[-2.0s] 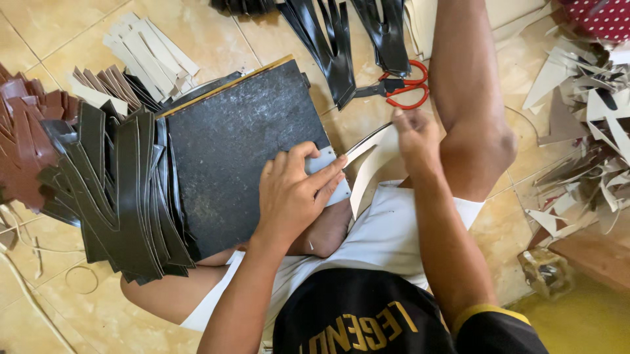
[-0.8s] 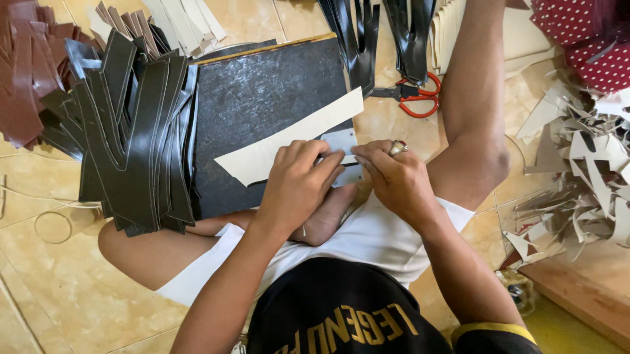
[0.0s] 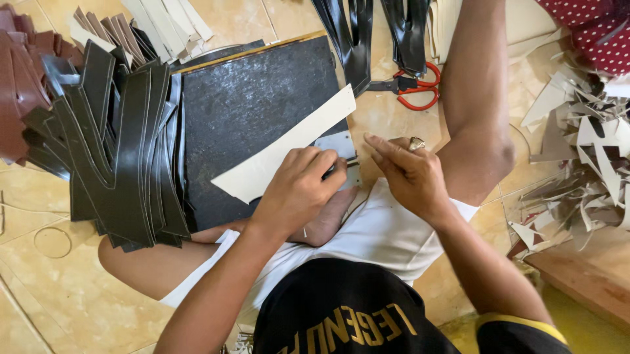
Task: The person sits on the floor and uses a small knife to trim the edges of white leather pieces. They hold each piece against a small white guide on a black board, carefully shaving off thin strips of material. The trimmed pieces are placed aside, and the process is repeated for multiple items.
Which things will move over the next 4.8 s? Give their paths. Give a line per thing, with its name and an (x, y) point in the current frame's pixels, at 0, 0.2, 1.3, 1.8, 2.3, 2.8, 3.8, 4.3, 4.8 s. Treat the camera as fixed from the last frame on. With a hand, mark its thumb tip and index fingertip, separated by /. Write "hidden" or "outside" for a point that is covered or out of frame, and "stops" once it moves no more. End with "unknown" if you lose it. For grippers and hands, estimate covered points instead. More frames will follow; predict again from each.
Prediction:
Y-shaped black and white leather piece: (274, 162) (285, 165) (320, 139) (315, 136) (325, 172) (335, 152) (334, 157) (340, 161) (348, 178)
left hand: (334, 185)/(340, 169) (349, 180)/(352, 152) (357, 165)/(353, 157) (365, 158)/(367, 156) (337, 191)/(321, 168) (341, 174)/(333, 151) (335, 177)/(337, 160) (344, 179)/(332, 159) (341, 171)/(337, 153)
right hand: (375, 153)/(368, 134) (362, 140)/(357, 151) (362, 127)/(361, 140) (375, 113)/(371, 126) (356, 156)/(368, 151) (360, 170)/(352, 157) (371, 163)/(362, 147) (374, 178)/(352, 161) (357, 165)/(361, 153)

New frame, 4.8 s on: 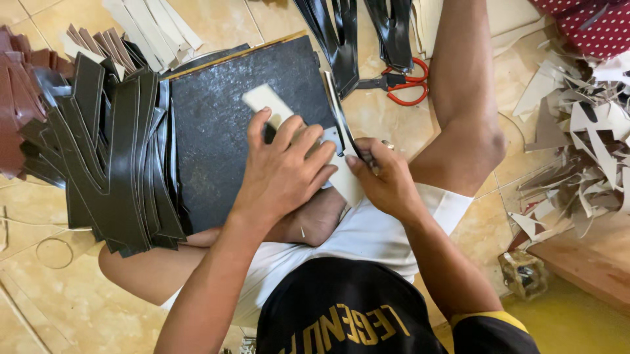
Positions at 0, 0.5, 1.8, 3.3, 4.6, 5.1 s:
Y-shaped black and white leather piece: (340, 172) (340, 159) (364, 124) (411, 87) (239, 184) (252, 197)
left hand: (332, 165)/(328, 147) (327, 172)/(327, 159) (344, 170)/(341, 157) (346, 160)/(303, 94) (321, 172)/(323, 159) (336, 167)/(333, 152)
right hand: (349, 160)/(353, 147) (349, 167)/(336, 151) (353, 137)/(352, 138) (396, 109)/(394, 94) (365, 157)/(343, 152) (353, 131)/(351, 144)

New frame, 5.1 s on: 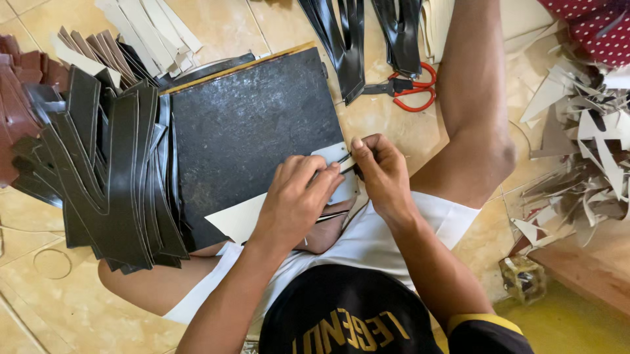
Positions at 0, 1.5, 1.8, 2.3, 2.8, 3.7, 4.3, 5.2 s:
Y-shaped black and white leather piece: (254, 214) (355, 177) (361, 165) (385, 160) (380, 181) hidden hidden hidden
Y-shaped black and white leather piece: (118, 209) (118, 209) (118, 209) (118, 209) (118, 209) (119, 163) (61, 282) (318, 211)
left hand: (341, 183)/(338, 169) (352, 176)/(345, 173) (354, 175)/(346, 172) (398, 220)/(381, 176) (394, 189)/(407, 148) (149, 198)/(99, 190) outside (306, 251)/(318, 254)
right hand: (358, 141)/(356, 154) (364, 119)/(366, 129) (377, 113)/(384, 121) (534, 119)/(519, 128) (472, 221)/(481, 159) (396, 125)/(399, 115) (393, 167)/(393, 154) (347, 193)/(346, 171)

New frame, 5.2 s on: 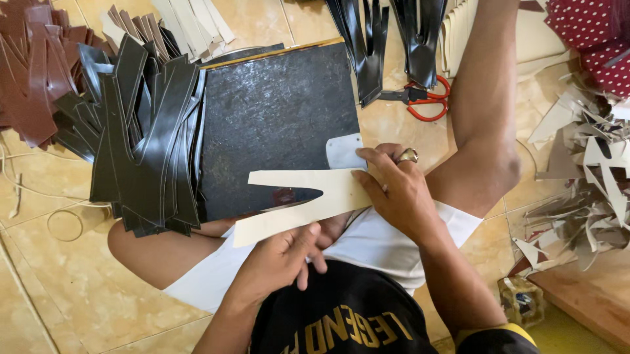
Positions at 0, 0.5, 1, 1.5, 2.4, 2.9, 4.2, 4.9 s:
Y-shaped black and white leather piece: (330, 194) (337, 182) (345, 184) (348, 189) (373, 179) (376, 165) (278, 167) (276, 167)
left hand: (315, 229)/(324, 237) (342, 169)/(345, 144) (333, 178)/(344, 165) (353, 170)/(352, 163) (356, 169)/(352, 162) (365, 165)/(357, 165) (348, 187)/(349, 176) (344, 192)/(349, 172)
right hand: (361, 175)/(363, 153) (361, 163)/(357, 150) (382, 174)/(360, 159) (368, 144)/(367, 156) (375, 137)/(373, 149) (384, 138)/(390, 146) (363, 180)/(367, 171) (368, 180)/(362, 171)

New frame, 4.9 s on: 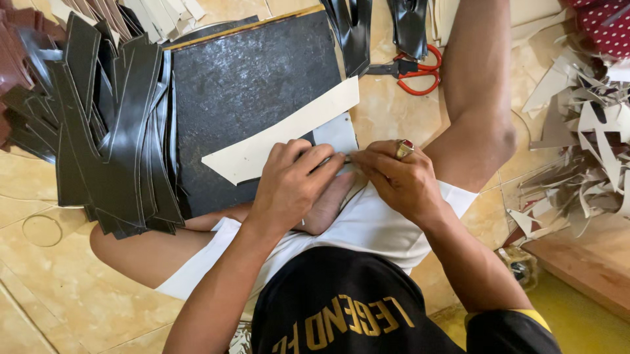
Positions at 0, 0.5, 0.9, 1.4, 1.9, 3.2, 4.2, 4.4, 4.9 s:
Y-shaped black and white leather piece: (261, 155) (278, 160) (291, 141) (318, 125) (349, 124) (335, 172) (358, 151) (368, 132) (379, 121)
left hand: (335, 178)/(340, 157) (349, 171)/(351, 147) (344, 164)/(347, 149) (357, 152)/(353, 147) (364, 161)/(368, 150) (329, 163)/(343, 146) (332, 170)/(331, 161) (354, 164)/(352, 155) (354, 168)/(350, 159)
right hand: (361, 164)/(354, 155) (368, 137)/(366, 138) (366, 125)/(363, 136) (364, 114)/(362, 128) (391, 103)/(386, 117) (361, 161)/(376, 143) (375, 166)/(360, 151) (380, 148)/(384, 151) (362, 132)/(359, 134)

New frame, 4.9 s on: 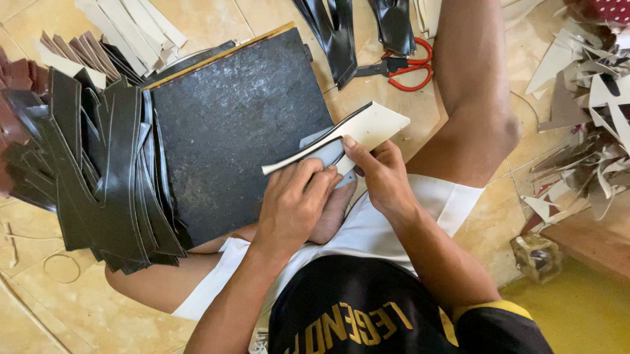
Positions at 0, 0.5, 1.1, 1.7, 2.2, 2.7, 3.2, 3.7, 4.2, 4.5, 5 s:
Y-shaped black and white leather piece: (362, 130) (363, 112) (367, 96) (302, 183) (217, 207) (228, 204) (248, 225) (291, 203) (331, 192) (344, 189) (356, 169)
left hand: (339, 183)/(334, 174) (341, 181)/(337, 174) (349, 180)/(346, 170) (299, 174)/(233, 112) (290, 183)/(281, 159) (319, 185)/(319, 165) (326, 179)/(328, 162) (334, 184)/(326, 164) (336, 177)/(328, 165) (341, 173)/(329, 167) (342, 169)/(331, 165)
right hand: (348, 142)/(346, 143) (352, 123)/(349, 130) (356, 102)/(351, 104) (339, 193)/(338, 150) (325, 167)/(323, 151) (351, 158)/(335, 154) (354, 142)/(350, 144) (351, 128)/(351, 140) (345, 113)/(347, 124) (341, 109)/(345, 119) (356, 102)/(363, 110)

